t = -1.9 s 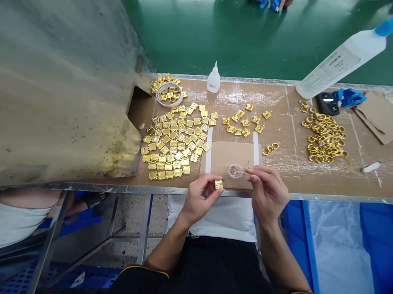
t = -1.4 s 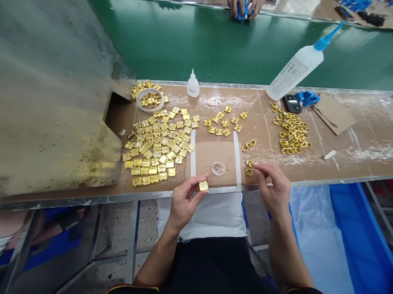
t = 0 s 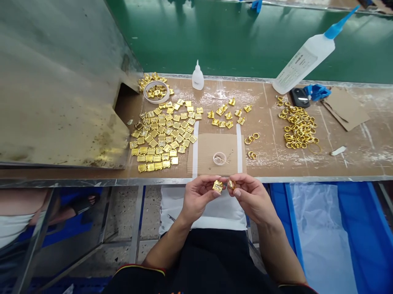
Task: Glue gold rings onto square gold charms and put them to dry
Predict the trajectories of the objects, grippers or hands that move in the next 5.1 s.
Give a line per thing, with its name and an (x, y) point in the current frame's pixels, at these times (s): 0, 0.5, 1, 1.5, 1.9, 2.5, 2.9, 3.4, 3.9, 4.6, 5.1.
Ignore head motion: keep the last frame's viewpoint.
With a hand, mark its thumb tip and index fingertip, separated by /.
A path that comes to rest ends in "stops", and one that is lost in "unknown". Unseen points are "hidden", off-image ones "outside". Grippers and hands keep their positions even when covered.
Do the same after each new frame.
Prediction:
square gold charm: (217, 186) (217, 186) (214, 186) (211, 186) (207, 189) (221, 201) (208, 201) (199, 199) (199, 202) (200, 205) (199, 203)
gold ring: (231, 185) (228, 185) (218, 186) (214, 186) (210, 189) (220, 195) (209, 195) (203, 198) (203, 200) (204, 205) (203, 202)
left hand: (223, 193)/(221, 180) (223, 192)/(221, 179) (220, 192)/(219, 179) (220, 194)/(217, 182) (211, 194)/(211, 182) (216, 197)/(226, 192) (211, 204)/(209, 195) (195, 193)/(203, 205) (196, 193)/(202, 204) (199, 197)/(203, 207) (198, 195)/(205, 202)
right hand: (233, 190)/(229, 182) (228, 183)/(223, 181) (220, 185)/(216, 184) (217, 187)/(214, 194) (213, 195)/(216, 178) (220, 193)/(214, 197) (212, 198)/(207, 199) (207, 195)/(202, 197) (207, 196)/(202, 199) (208, 201)/(202, 207) (206, 199)/(202, 202)

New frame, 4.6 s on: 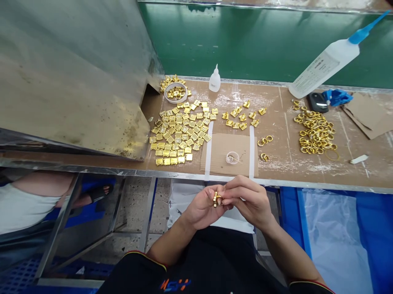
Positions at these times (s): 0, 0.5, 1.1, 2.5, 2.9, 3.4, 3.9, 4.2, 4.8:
square gold charm: (216, 198) (214, 196) (211, 196) (210, 190) (210, 187) (210, 191) (220, 203) (222, 206) (271, 121)
gold ring: (219, 198) (217, 196) (214, 196) (214, 190) (214, 188) (213, 191) (223, 199) (225, 201) (273, 120)
left hand: (216, 190)/(216, 201) (215, 188)/(218, 197) (213, 186)/(215, 197) (214, 173)/(214, 189) (213, 172)/(214, 187) (209, 181)/(214, 195) (225, 213)/(214, 198) (228, 217)/(221, 197) (196, 156)/(196, 152)
right hand: (223, 195)/(217, 200) (221, 193)/(217, 196) (218, 194)/(215, 198) (222, 190)/(215, 196) (219, 189)/(216, 193) (217, 196)/(215, 195) (220, 207)/(221, 183) (223, 215)/(222, 186) (268, 124)/(272, 114)

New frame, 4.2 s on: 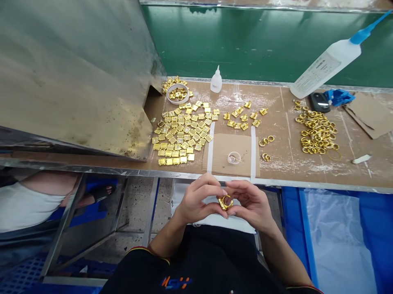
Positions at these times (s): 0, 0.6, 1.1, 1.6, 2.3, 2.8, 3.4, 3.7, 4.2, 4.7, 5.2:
square gold charm: (224, 204) (273, 121) (264, 120) stops
gold ring: (227, 200) (275, 120) (264, 119) stops
thin glue applicator stick: (238, 159) (238, 159) (238, 159) (238, 159) (234, 156) (237, 158) (239, 157) (244, 155) (234, 169) (232, 168) (230, 169)
square gold charm: (209, 138) (209, 138) hidden hidden (211, 154) (211, 165) (218, 170) (224, 170) stops
left hand: (231, 215)/(224, 195) (198, 155)/(199, 152) (211, 138)/(213, 139) (211, 139)/(212, 141) (209, 152)/(218, 151) (211, 163)/(217, 158) (221, 172)/(225, 167) (234, 176)/(227, 170) stops
right hand: (226, 214)/(224, 185) (270, 123)/(274, 114) (281, 147)/(281, 140) (256, 163)/(252, 159) (236, 152)/(230, 155) (243, 154)/(236, 158) (244, 153)/(239, 157) (250, 150)/(245, 153) (242, 164)/(236, 166) (238, 165)/(231, 167) (233, 166)/(228, 167)

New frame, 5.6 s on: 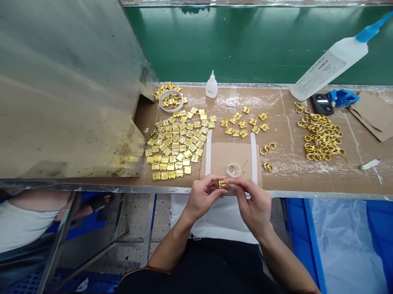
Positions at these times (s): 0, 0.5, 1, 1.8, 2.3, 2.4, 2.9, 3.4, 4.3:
thin glue applicator stick: (230, 185) (230, 184) (230, 184) (229, 184) (235, 169) (234, 170) (238, 178) (229, 182) (228, 183)
right hand: (233, 183)/(226, 184) (233, 181)/(227, 183) (233, 181)/(228, 183) (237, 181)/(232, 181) (236, 165)/(230, 168) (237, 166)/(231, 169) (248, 173)/(244, 175) (235, 178)/(229, 180) (233, 178)/(229, 181)

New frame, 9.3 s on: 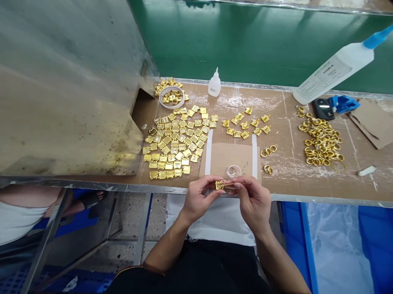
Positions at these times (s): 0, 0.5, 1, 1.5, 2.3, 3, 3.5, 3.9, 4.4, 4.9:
thin glue applicator stick: (228, 185) (229, 184) (227, 185) (228, 185) (227, 185) (229, 186) (240, 172) (241, 174) (241, 174) hidden
left hand: (226, 191)/(223, 181) (226, 190)/(223, 182) (226, 190)/(223, 182) (226, 191)/(223, 182) (226, 191)/(224, 182) (226, 192)/(224, 182) (221, 196)/(218, 185) (216, 195)/(216, 183) (224, 197)/(217, 184) (231, 196)/(227, 173)
right hand: (236, 181)/(231, 184) (236, 179)/(230, 184) (235, 182)/(227, 186) (234, 182)/(227, 185) (233, 183)/(226, 185) (236, 183)/(230, 185) (246, 172)/(240, 174) (252, 173)/(259, 159) (281, 171)/(276, 168) (274, 166)/(264, 164)

